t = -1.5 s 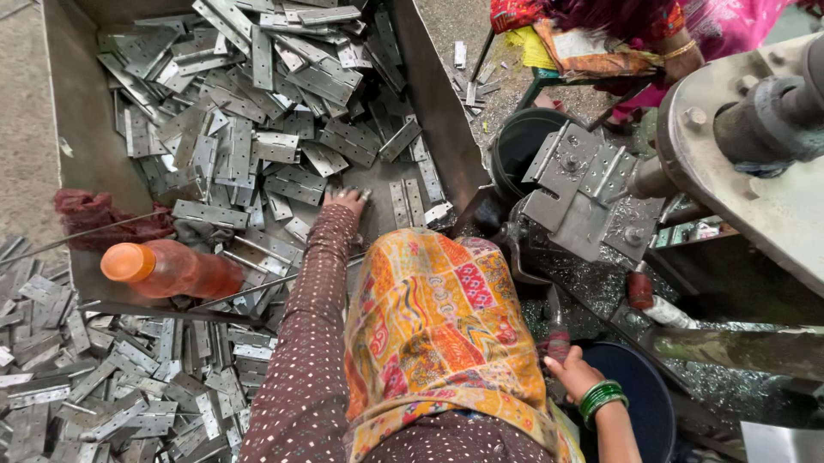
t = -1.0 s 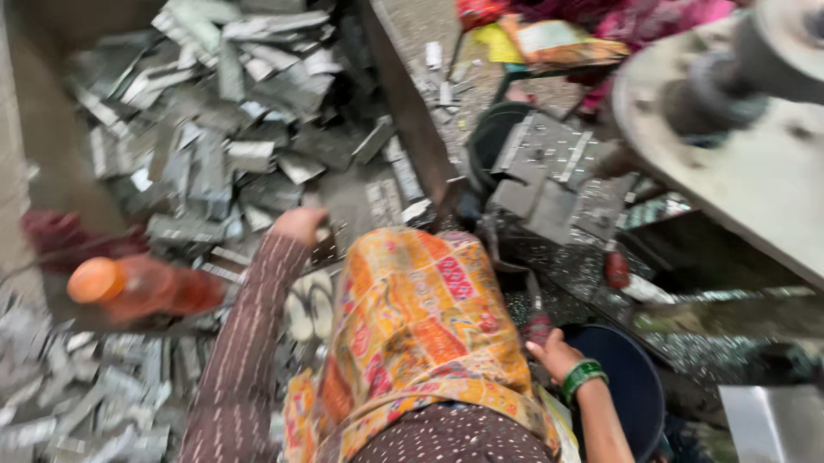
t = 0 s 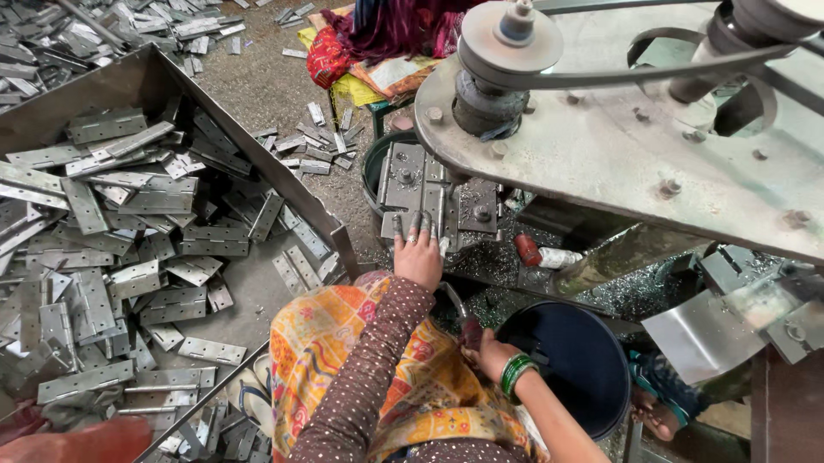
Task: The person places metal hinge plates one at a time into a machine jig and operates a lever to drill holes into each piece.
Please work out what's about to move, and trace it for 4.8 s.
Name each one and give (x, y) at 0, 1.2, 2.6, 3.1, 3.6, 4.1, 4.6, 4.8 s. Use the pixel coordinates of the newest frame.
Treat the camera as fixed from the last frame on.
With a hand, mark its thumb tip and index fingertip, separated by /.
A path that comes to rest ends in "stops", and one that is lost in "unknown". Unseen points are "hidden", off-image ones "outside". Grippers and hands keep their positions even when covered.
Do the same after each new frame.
metal hinge plate: (431, 216) (429, 187) (442, 253) (416, 218) (439, 225) (437, 212) (437, 200) (434, 203)
left hand: (436, 251)/(431, 241) (436, 228)/(433, 217) (434, 281)/(434, 262) (432, 225)/(430, 218) (444, 265)/(434, 244) (438, 252)/(430, 240) (437, 240)/(432, 222) (438, 240)/(432, 230)
right hand: (469, 350)/(491, 341) (468, 349)/(490, 341) (472, 345)/(489, 341) (471, 347)/(484, 343) (472, 347)/(488, 339) (458, 348)/(476, 338) (464, 324)/(479, 332) (466, 340)/(488, 336)

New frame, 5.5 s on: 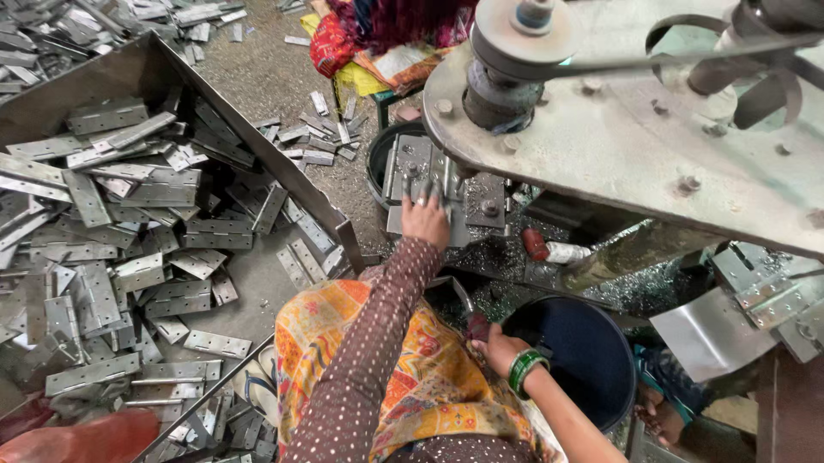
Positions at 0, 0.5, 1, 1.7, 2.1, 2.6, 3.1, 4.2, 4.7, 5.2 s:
metal hinge plate: (439, 180) (413, 212) hidden hidden hidden hidden hidden hidden hidden hidden
metal hinge plate: (300, 264) (300, 264) (287, 248) (273, 243) (421, 210) (450, 229) (446, 205) (446, 189) stops
left hand: (442, 221)/(438, 220) (429, 219)/(419, 207) (321, 257)/(289, 254) (290, 253)/(269, 248) (416, 235)/(415, 214) (453, 266)/(443, 237) (448, 241)/(439, 225) (450, 222)/(443, 218) stops
right hand: (477, 343)/(499, 336) (467, 339)/(482, 335) (479, 338)/(499, 333) (475, 341)/(496, 336) (473, 341)/(492, 338) (476, 339)/(494, 336) (463, 338)/(480, 330) (473, 344)/(495, 338) (474, 338)/(497, 325) (474, 333)/(484, 329)

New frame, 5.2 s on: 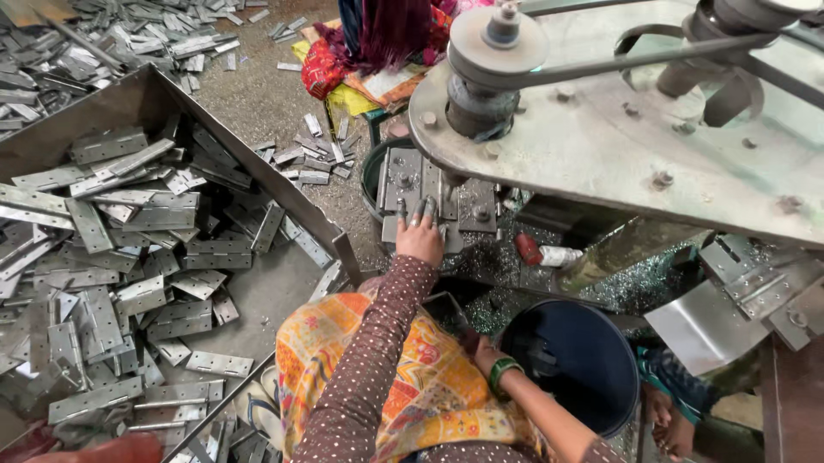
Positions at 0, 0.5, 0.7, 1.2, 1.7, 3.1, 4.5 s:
machine lever with red grip: (469, 340) (466, 341) (474, 334) (478, 323) (477, 329) (466, 336) (467, 336)
metal hinge plate: (436, 193) (434, 190) (435, 183) (449, 251) (421, 222) (437, 218) (436, 193)
left hand: (440, 232)/(432, 231) (433, 216)/(429, 214) (434, 213)/(428, 213) (437, 266)/(438, 252) (427, 241)/(426, 227) (435, 251)/(430, 234) (437, 237)/(434, 231)
right hand: (473, 339)/(483, 335) (466, 346)/(480, 341) (476, 339)/(488, 340) (480, 338)/(498, 333) (476, 342)/(495, 337) (454, 348)/(475, 335) (463, 341)/(479, 337)

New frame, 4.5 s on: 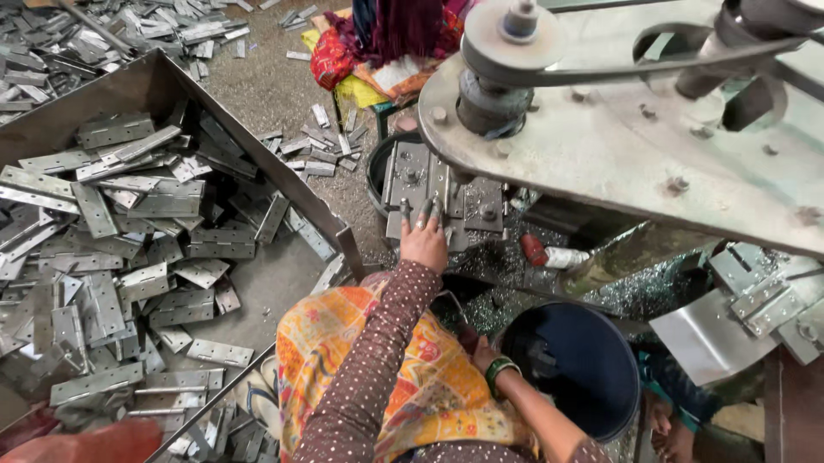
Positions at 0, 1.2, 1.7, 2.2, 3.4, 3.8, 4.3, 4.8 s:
machine lever with red grip: (467, 336) (490, 329) (487, 324) (484, 329) (480, 331) (474, 336) (466, 341) (480, 331)
metal hinge plate: (272, 216) (272, 216) (267, 223) (267, 248) (443, 219) stops
left hand: (441, 236)/(438, 229) (266, 225)/(248, 209) (264, 243)/(260, 234) (277, 256)/(258, 251) (441, 255)/(434, 243) (442, 256)/(434, 245) (437, 252)/(430, 241) (446, 248)/(440, 239)
right hand: (463, 340)/(479, 338) (486, 343)/(511, 337) (484, 340)/(509, 336) (481, 343)/(505, 339) (483, 348)/(503, 345) (470, 351)/(490, 342) (457, 355)/(476, 340) (477, 346)/(501, 341)

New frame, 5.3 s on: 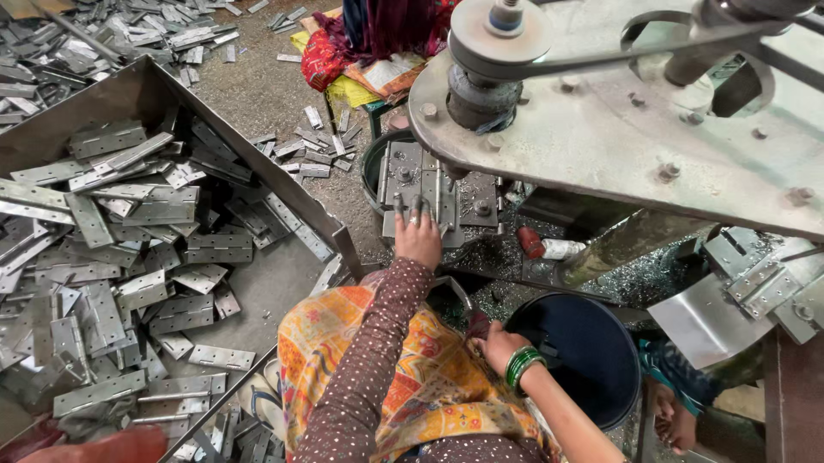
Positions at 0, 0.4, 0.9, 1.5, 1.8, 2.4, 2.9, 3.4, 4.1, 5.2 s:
metal hinge plate: (436, 201) (436, 193) (436, 183) (437, 178) (435, 177) (448, 247) (412, 208) (439, 211) (436, 199) (437, 187)
left hand: (434, 229)/(430, 221) (435, 229)/(430, 220) (438, 222)/(435, 215) (432, 215)/(432, 212) (431, 209)/(427, 212) (436, 261)/(436, 250) (435, 233)/(434, 218) (445, 246)/(436, 230) (438, 239)/(434, 238) (439, 227)/(434, 228)
right hand: (476, 339)/(498, 333) (466, 345)/(486, 337) (476, 343)/(501, 335) (475, 348)/(498, 334) (460, 353)/(481, 341) (478, 343)/(499, 332) (472, 342)/(494, 330) (474, 345)/(496, 332) (482, 341)/(502, 335) (472, 336)/(483, 330)

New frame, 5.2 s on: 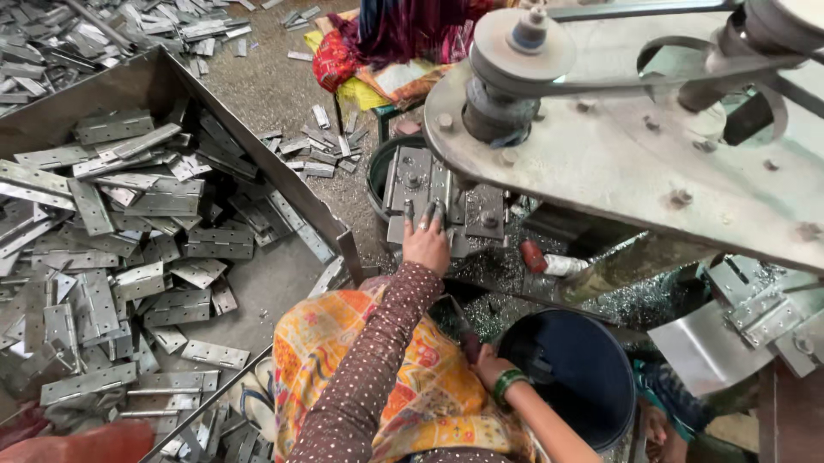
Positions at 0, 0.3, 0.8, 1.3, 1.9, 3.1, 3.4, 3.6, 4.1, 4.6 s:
machine lever with red grip: (471, 345) (476, 346) (477, 338) (493, 334) (483, 337) (478, 337) (478, 334) (476, 333) (477, 335) (464, 347)
metal hinge plate: (445, 198) (444, 189) (327, 233) hidden hidden hidden hidden hidden hidden hidden
metal hinge plate: (283, 210) (283, 210) (283, 210) (279, 206) (249, 271) (390, 235) (438, 234) (441, 235) (444, 237) (442, 227)
left hand: (445, 238)/(439, 239) (444, 233)/(439, 237) (337, 232)/(326, 221) (278, 212)/(279, 199) (262, 299)/(240, 269) (383, 233)/(375, 213) (422, 245)/(415, 231) (439, 267)/(427, 249) (449, 271)/(438, 257) (445, 263)/(435, 247)
right hand: (470, 350)/(482, 344) (473, 364)/(494, 353) (474, 358)/(498, 349) (480, 345)/(507, 329) (478, 351)/(506, 345) (473, 354)/(498, 348) (473, 349)/(498, 346) (471, 350)/(495, 345) (473, 351)/(497, 346) (457, 356)/(474, 351)

